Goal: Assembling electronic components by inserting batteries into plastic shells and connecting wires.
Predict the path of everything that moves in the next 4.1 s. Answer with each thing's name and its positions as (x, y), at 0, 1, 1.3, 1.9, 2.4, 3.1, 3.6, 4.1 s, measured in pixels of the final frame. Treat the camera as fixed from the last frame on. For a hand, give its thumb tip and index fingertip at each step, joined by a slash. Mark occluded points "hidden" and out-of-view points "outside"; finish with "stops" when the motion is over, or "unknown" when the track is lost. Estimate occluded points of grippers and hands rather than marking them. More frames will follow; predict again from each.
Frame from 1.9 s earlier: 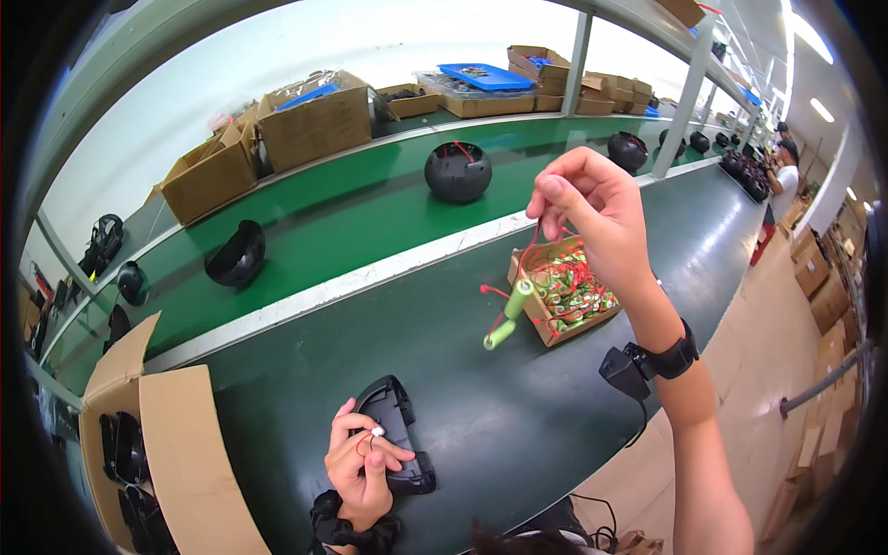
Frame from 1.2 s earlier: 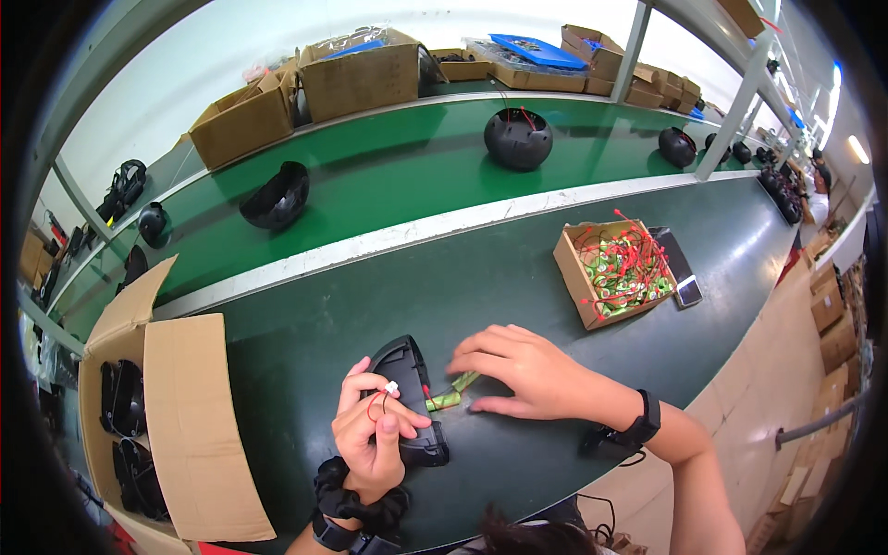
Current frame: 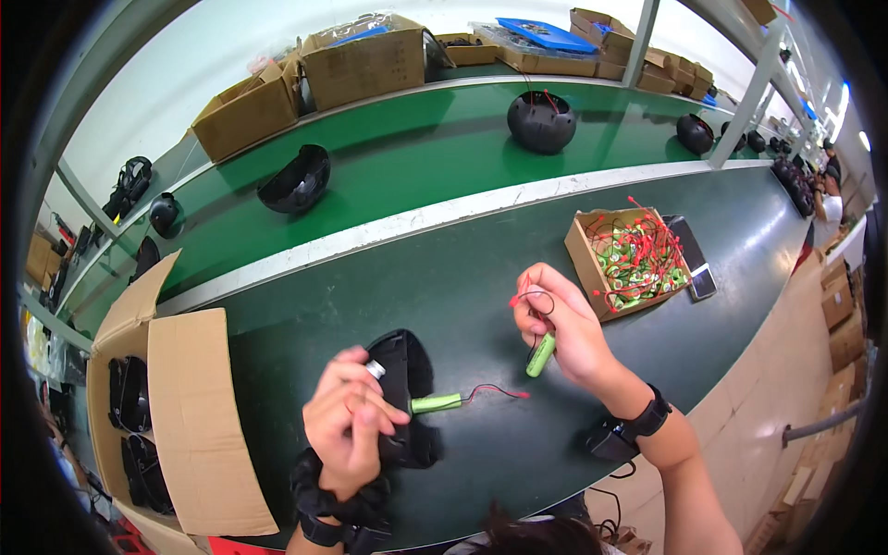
green battery with red wire: (541, 354) (446, 384) (457, 378) (460, 384) (469, 388) (458, 388) (460, 392) (454, 383)
black half shell with wire: (398, 395) (416, 408) (420, 404) (425, 408) (430, 417) stops
left hand: (356, 392)/(376, 420) (410, 436)/(414, 464) (398, 431)/(404, 458) (417, 441)/(412, 464) (435, 443)/(434, 463) (437, 445)/(439, 457) (448, 449)/(430, 474) (445, 442)/(447, 455)
right hand: (527, 287)/(521, 296) (474, 406)/(475, 404) (477, 397)/(466, 375) (478, 395)/(466, 379) (482, 408)/(433, 352) (472, 397)/(470, 383) (468, 400)/(437, 360) (489, 384)/(473, 356)

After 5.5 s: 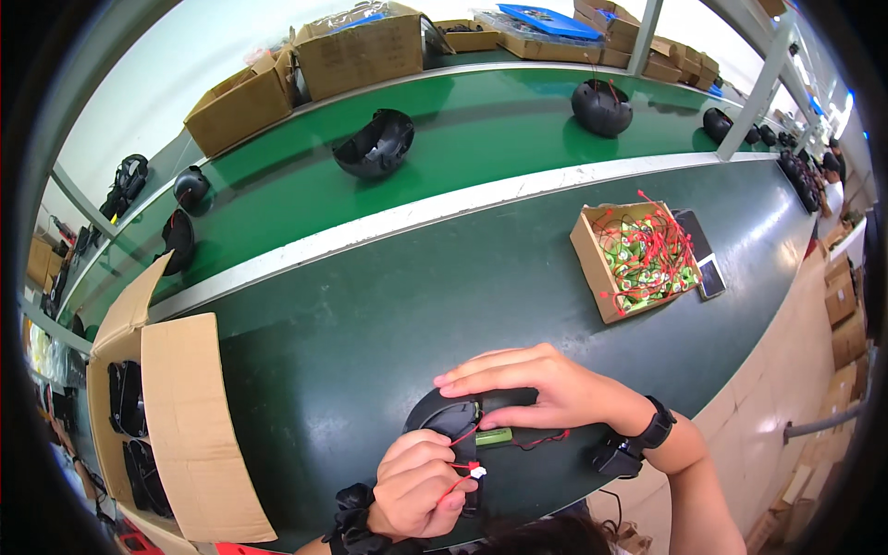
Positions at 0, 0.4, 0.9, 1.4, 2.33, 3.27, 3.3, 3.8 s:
right hand: (487, 423)/(449, 388) (478, 414)/(449, 388) (486, 419)/(459, 396) (491, 424)/(469, 399) (482, 416)/(455, 393) stops

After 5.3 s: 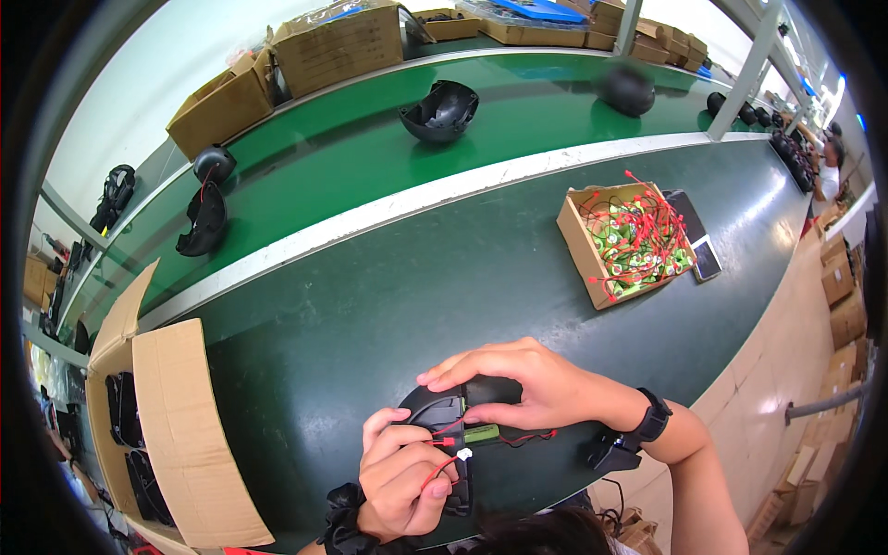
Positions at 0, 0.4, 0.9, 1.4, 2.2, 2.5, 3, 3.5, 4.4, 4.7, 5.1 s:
green battery with red wire: (463, 405) (459, 403) (454, 401) (449, 398) (411, 380) (423, 385) (420, 384) (417, 386) (426, 393) hidden hidden
green battery with red wire: (481, 433) (481, 433) (481, 433) (481, 433) (452, 414) (458, 424) (510, 318) (502, 298) stops
black half shell with wire: (436, 436) (437, 437) (437, 438) (427, 427) (405, 422) (414, 424) (415, 423) (405, 425) stops
black plastic half shell: (440, 112) (440, 112) (440, 112) (440, 112) (440, 112) (440, 112) (440, 112) (490, 105) (484, 436) (479, 438) (463, 432)
left hand: (451, 471)/(439, 491) (451, 472)/(438, 493) (457, 476)/(447, 487) (443, 460)/(438, 475) (408, 435)/(409, 455) (423, 445)/(415, 462) (414, 449)/(409, 465) (421, 449)/(409, 464) (432, 450)/(416, 465) (441, 448)/(423, 461) (448, 448)/(429, 462)
right hand: (473, 416)/(438, 386) (471, 417)/(443, 389) (470, 422)/(445, 392) (485, 422)/(479, 375) (494, 421)/(457, 397) (467, 428)/(455, 417) (522, 353)/(510, 314) (480, 132)/(480, 125) (479, 365)/(460, 359) (486, 403)/(458, 355) (469, 391)/(433, 351)

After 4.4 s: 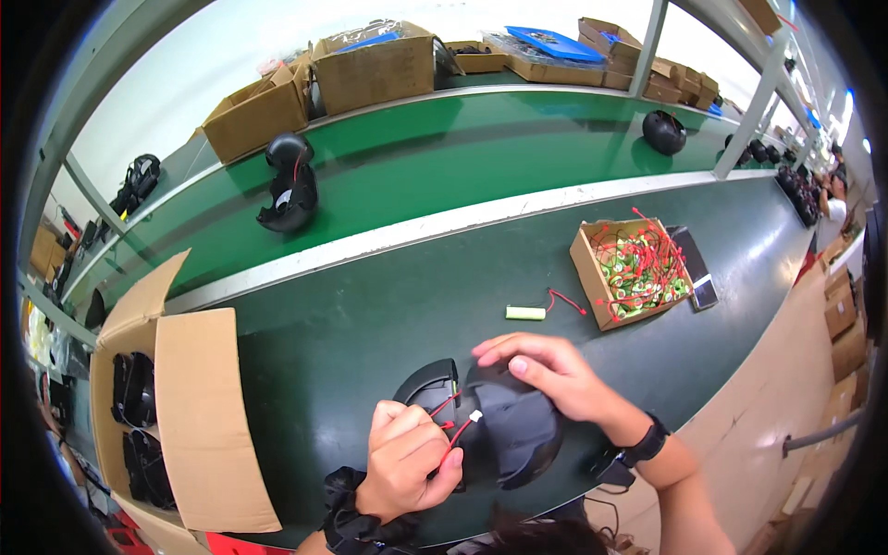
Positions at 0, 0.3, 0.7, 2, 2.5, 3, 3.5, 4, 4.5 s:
black half shell with wire: (430, 413) (432, 413) (438, 414) (458, 403) (439, 392) (449, 157) (468, 137) stops
black plastic half shell: (515, 423) (515, 424) (499, 420) (512, 420) (497, 388) (477, 147) (501, 135) stops
black half shell with wire: (290, 201) (290, 201) (290, 201) (290, 201) (290, 201) (290, 201) (290, 201) (310, 192) (327, 242)
left hand: (457, 446)/(441, 460) (465, 445)/(448, 456) (472, 445)/(454, 456) (445, 436)/(439, 443) (313, 368)/(339, 334) (367, 343)/(380, 361) (376, 334)/(387, 352) (371, 336)/(382, 357) (367, 335)/(373, 344)
right hand: (505, 369)/(486, 364) (509, 403)/(486, 360) (493, 394)/(463, 355) (531, 456)/(452, 352) (493, 449)/(436, 334) (418, 166)/(472, 129) (447, 156)/(496, 105) (387, 167)/(368, 167) (386, 197)/(396, 193)

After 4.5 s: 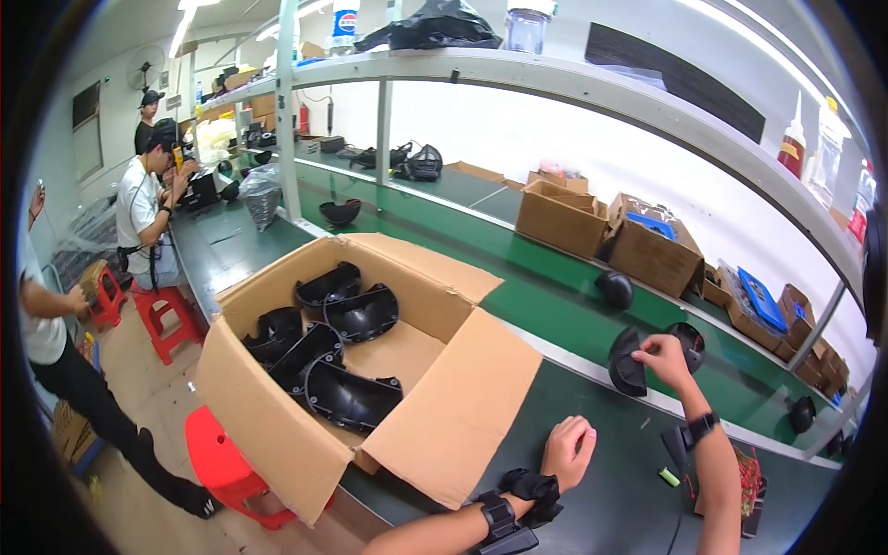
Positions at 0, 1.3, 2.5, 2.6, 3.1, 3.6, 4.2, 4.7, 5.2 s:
green battery with red wire: (669, 477) (669, 477) (667, 476) (662, 475) (646, 486) (645, 494) (644, 497) (639, 502) (647, 513)
black half shell with wire: (629, 364) (620, 471) (606, 485) (604, 485) (604, 499) (600, 509) (600, 508) (600, 509) (619, 510)
left hand: (592, 429)/(586, 437) (610, 474)/(615, 470) (607, 482)/(587, 492) (606, 478)/(585, 489) (609, 470)/(584, 486) (608, 502)/(587, 510) (608, 527)/(592, 529) (606, 525)/(588, 527) (606, 518)/(589, 517)
right hand: (637, 356)/(643, 358) (645, 491)/(651, 484) (667, 486)/(674, 479) (662, 486)/(670, 478) (648, 499)/(658, 489) (647, 508)/(657, 498) (636, 510)/(650, 502) (632, 507)/(644, 500) (644, 522)/(654, 478)

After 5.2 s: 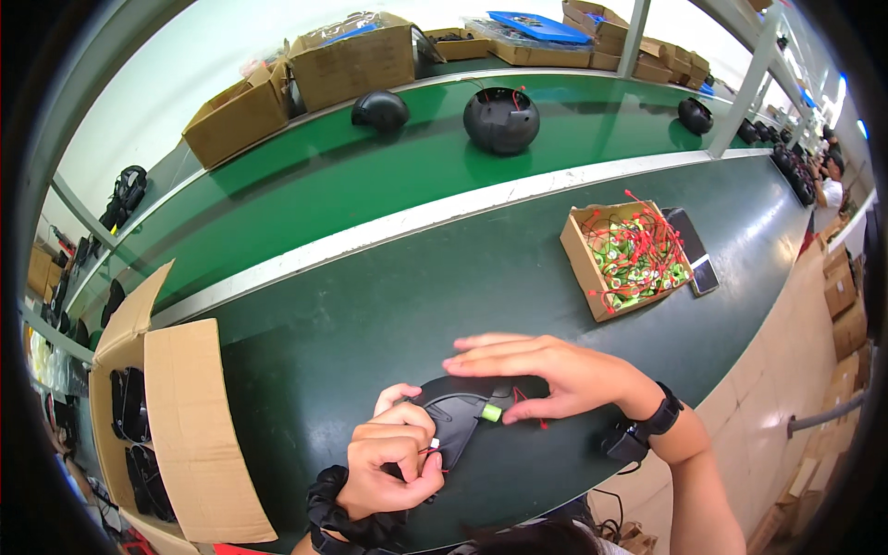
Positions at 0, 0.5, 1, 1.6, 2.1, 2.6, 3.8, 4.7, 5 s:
black half shell with wire: (451, 423) (447, 421) (421, 413) (437, 416) (430, 425) (432, 423) (434, 423) (372, 378) (355, 364)
black plastic half shell: (380, 111) (380, 111) (380, 111) (380, 111) (380, 111) (380, 111) (380, 111) (441, 90) (434, 100)
left hand: (436, 451)/(398, 475) (439, 455)/(404, 481) (413, 437)/(397, 467) (454, 465)/(435, 501) (425, 446)/(410, 480) (424, 440)/(405, 474) (433, 442)/(417, 476) (372, 396)/(358, 435) (359, 397)/(349, 434)
right hand: (504, 414)/(458, 364) (480, 420)/(449, 374) (526, 395)/(525, 382) (476, 468)/(453, 459) (473, 410)/(433, 364) (466, 402)/(437, 363) (470, 405)/(443, 370) (432, 103)/(446, 82) (421, 108)/(442, 76)

